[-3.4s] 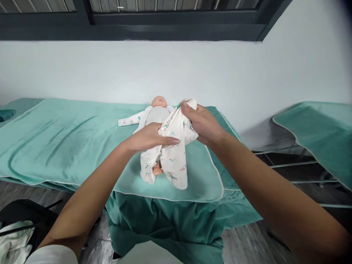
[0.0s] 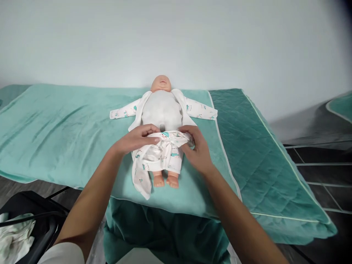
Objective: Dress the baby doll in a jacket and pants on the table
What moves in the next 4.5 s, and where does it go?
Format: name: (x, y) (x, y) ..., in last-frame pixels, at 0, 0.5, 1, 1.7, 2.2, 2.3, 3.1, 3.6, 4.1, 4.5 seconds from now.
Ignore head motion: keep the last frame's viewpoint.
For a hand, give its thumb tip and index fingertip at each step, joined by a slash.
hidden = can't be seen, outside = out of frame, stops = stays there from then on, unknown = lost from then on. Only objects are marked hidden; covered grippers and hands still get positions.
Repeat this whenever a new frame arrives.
white patterned baby pants: (159, 155) (159, 145) (157, 147) (159, 147) (156, 147) (156, 147) (153, 152) (150, 152) (155, 150) (157, 153)
left hand: (162, 140)/(161, 138) (158, 118)/(163, 123) (157, 128)/(152, 127) (156, 136)/(153, 132) (155, 129)/(150, 130) (156, 130)/(151, 129) (154, 129)/(150, 129) (150, 127)/(149, 130) (149, 126)/(148, 131) (150, 151)/(152, 142)
right hand: (180, 142)/(179, 130) (170, 117)/(173, 127) (158, 126)/(159, 130) (161, 126)/(161, 125) (161, 134)/(161, 132) (157, 135)/(157, 130) (152, 144)/(156, 143) (151, 153)/(154, 152) (161, 151)/(161, 148) (161, 144)/(160, 139)

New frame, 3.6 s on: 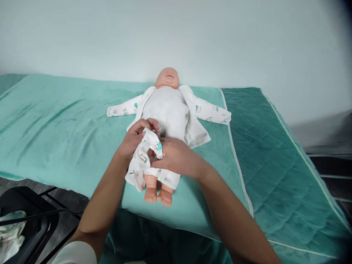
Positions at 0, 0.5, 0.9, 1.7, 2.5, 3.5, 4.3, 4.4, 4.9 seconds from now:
white patterned baby pants: (149, 161) (154, 160) (157, 163) (162, 158) (163, 156) (162, 152) (156, 164) (154, 169) (159, 190)
left hand: (150, 132)/(149, 134) (148, 130)/(147, 135) (148, 161)/(152, 149) (152, 156)/(155, 147) (154, 155)/(159, 142) (148, 151)/(160, 132) (150, 168)/(155, 155) (143, 173)/(150, 165) (147, 213)/(148, 188)
right hand: (150, 161)/(153, 159) (161, 162)/(162, 157) (163, 153)/(161, 146) (162, 137)/(160, 139) (162, 132)/(160, 133) (162, 132)/(154, 129) (154, 165)/(154, 159) (153, 170)/(155, 164) (156, 178)/(154, 172)

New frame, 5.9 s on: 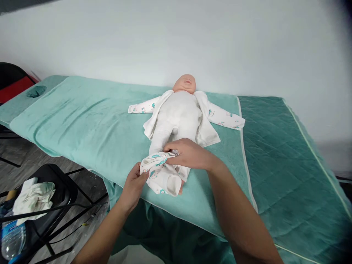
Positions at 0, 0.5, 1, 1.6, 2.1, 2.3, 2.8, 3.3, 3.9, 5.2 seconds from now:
white patterned baby pants: (163, 173) (162, 160) (164, 158) (163, 159) (169, 158) (169, 157) (170, 163) (170, 163) (170, 163) (166, 151)
white patterned baby jacket: (156, 111) (156, 111) (156, 111) (156, 111) (156, 111) (156, 111) (151, 112) (149, 113) (152, 107) (152, 100)
left hand: (149, 170)/(151, 168) (148, 148)/(147, 147) (149, 145)/(149, 141) (151, 161)/(151, 164) (142, 136)/(143, 136) (147, 117)/(147, 117) (145, 104)/(144, 107) (139, 113)/(136, 114) (160, 117)/(160, 118) (159, 119)/(155, 123)
right hand: (167, 159)/(168, 159) (165, 162)/(170, 160) (166, 154)/(168, 154) (169, 148)/(174, 149) (176, 140)/(179, 140) (177, 133)/(180, 134) (204, 117)/(208, 119) (204, 114)/(205, 117) (222, 123)/(231, 123) (205, 119)/(204, 133)

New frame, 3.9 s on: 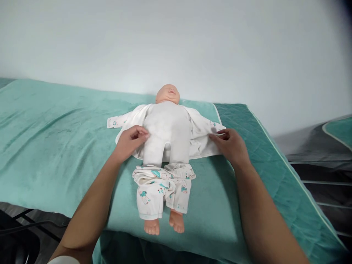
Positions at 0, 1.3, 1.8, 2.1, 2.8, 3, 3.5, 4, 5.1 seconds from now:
white patterned baby pants: (163, 187) (158, 174) (157, 176) (162, 174) (163, 166) stops
left hand: (148, 136)/(147, 135) (147, 141)/(143, 144) (150, 142)/(145, 144) (149, 143)/(145, 146) (146, 136)/(145, 129) (142, 132)/(139, 126) (146, 140)/(144, 138) (147, 137)/(147, 133) (153, 141)/(148, 133)
right hand: (209, 134)/(217, 134) (199, 138)/(199, 153) (175, 161)/(179, 166) (192, 143)/(194, 152) (193, 136)/(196, 135) (195, 133)/(200, 133) (185, 144)/(188, 139) (183, 142)/(185, 134) (185, 139)/(185, 134)

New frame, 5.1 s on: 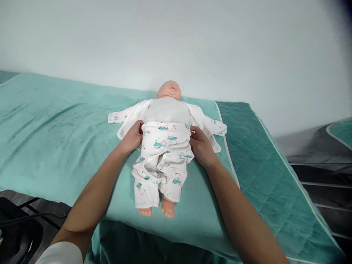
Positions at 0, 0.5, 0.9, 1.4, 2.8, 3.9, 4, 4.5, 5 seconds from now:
left hand: (153, 136)/(148, 128) (144, 122)/(145, 121) (155, 131)/(155, 128) (156, 124)/(151, 127) (145, 129)/(146, 124) (148, 133)/(154, 128) (149, 132)/(154, 129) (151, 130)/(157, 121) (154, 131)/(158, 123)
right hand: (184, 134)/(184, 131) (192, 130)/(192, 129) (182, 136)/(186, 132) (182, 132)/(183, 134) (189, 132)/(187, 128) (184, 132)/(184, 131) (182, 131)/(182, 131) (183, 127)/(183, 124) (185, 129)/(183, 126)

